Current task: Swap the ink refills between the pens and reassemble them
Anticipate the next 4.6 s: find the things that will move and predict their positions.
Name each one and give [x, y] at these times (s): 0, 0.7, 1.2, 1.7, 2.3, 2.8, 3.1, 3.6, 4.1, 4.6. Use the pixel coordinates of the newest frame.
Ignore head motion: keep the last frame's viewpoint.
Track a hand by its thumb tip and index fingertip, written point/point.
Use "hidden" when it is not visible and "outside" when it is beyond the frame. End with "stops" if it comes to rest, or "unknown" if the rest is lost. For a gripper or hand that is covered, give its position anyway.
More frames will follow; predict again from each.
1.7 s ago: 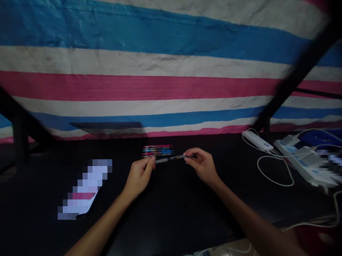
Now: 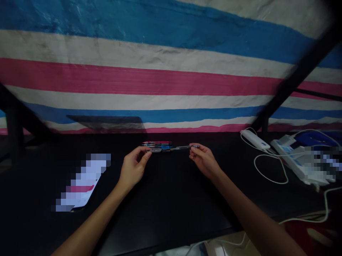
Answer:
clear pen with grey grip: [173, 149] [171, 156] [171, 157] [171, 156] [172, 159] [172, 158] [171, 162] [172, 162] [175, 164] [182, 156]
left hand: [151, 153]/[151, 150] [156, 158]/[156, 154] [156, 157]/[156, 154] [157, 158]/[156, 154] [157, 158]/[157, 155] [157, 158]/[158, 169] [156, 160]/[153, 172] [159, 163]/[161, 166] [162, 165]/[164, 170] [170, 169]/[172, 168]
right hand: [192, 148]/[190, 145] [185, 153]/[185, 162] [186, 152]/[185, 160] [184, 155]/[181, 156] [184, 154]/[183, 165] [182, 161]/[178, 155] [180, 165]/[176, 158] [182, 161]/[182, 169] [184, 159]/[189, 168] [194, 145]/[192, 147]

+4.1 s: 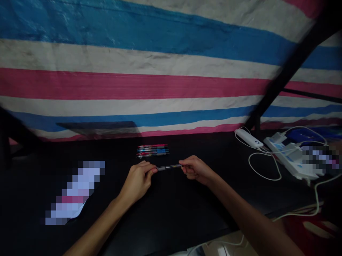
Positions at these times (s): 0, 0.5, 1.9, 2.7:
clear pen with grey grip: [170, 167] [177, 159] [202, 164] [194, 154]
left hand: [157, 169]/[160, 175] [166, 173]/[168, 172] [151, 165]/[150, 157] [146, 163]/[149, 163]
right hand: [179, 162]/[185, 171] [188, 148]/[186, 149] [208, 142]/[210, 153] [191, 154]/[190, 146]

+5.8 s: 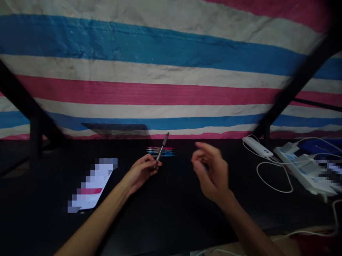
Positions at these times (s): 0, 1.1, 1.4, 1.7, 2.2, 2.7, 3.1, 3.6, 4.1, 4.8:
clear pen with grey grip: [161, 149] [165, 160] [167, 162] [165, 166] hidden hidden hidden [170, 167] [173, 165] [173, 158]
left hand: [158, 162]/[155, 162] [162, 163]/[162, 157] [163, 166]/[161, 162] [164, 168]/[163, 165] [163, 177]/[173, 171] [164, 178]/[166, 179] [162, 180]/[163, 179] [163, 168]/[164, 165] [160, 164]/[160, 167] [158, 161]/[158, 158]

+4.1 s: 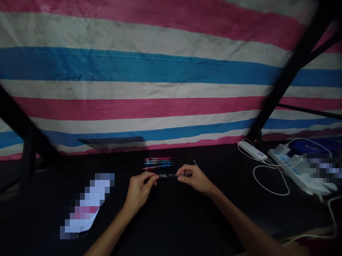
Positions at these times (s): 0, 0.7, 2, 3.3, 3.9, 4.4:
clear pen with grey grip: [171, 176] [171, 169] [171, 171] [172, 165] stops
left hand: [159, 176]/[159, 179] [156, 174]/[156, 170] [157, 174]/[156, 170] [155, 171]/[152, 167] stops
right hand: [178, 178]/[178, 178] [180, 171]/[180, 168] [180, 171]/[180, 171] [190, 162]/[191, 159] [191, 162]/[190, 159] [187, 165]/[187, 161]

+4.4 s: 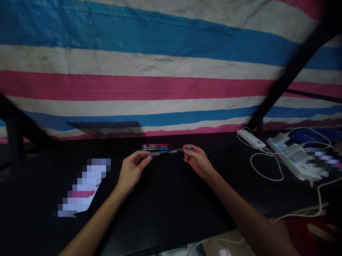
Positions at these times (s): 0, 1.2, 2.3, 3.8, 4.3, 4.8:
clear pen with grey grip: [169, 151] [168, 156] [168, 160] [172, 159] [171, 156] [176, 158]
left hand: [153, 159]/[151, 154] [155, 160]/[154, 156] [155, 162]/[155, 158] [157, 168]/[162, 168] [160, 167]/[162, 170] [167, 170]/[166, 179]
right hand: [185, 151]/[185, 147] [178, 158]/[178, 150] [175, 163]/[175, 159] [182, 151]/[177, 154] [178, 154]/[175, 153] [175, 156]/[171, 160]

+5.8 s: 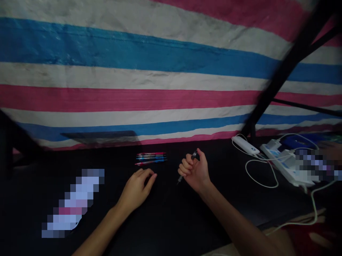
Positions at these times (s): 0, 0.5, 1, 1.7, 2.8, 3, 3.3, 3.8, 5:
clear pen with grey grip: [187, 168] [191, 169] [196, 160] [199, 160] [196, 165] stops
red pen with blue grip: [151, 162] [151, 162] [151, 162] [153, 167] [156, 159] [166, 164] [160, 166] [162, 169] [158, 183]
left hand: [156, 176]/[156, 179] [155, 175]/[155, 173] [147, 172]/[147, 162] [144, 174]/[148, 172] [149, 168]/[152, 165] [155, 172]/[156, 172] [166, 183]/[165, 180] [152, 171]/[150, 163] [152, 177]/[148, 184]
right hand: [198, 149]/[195, 165] [202, 149]/[199, 165] [205, 144]/[198, 152] [200, 161]/[196, 152] [164, 180]/[163, 175] [161, 182]/[159, 176] [163, 178]/[160, 176] [170, 172]/[166, 169] [163, 185]/[159, 184]

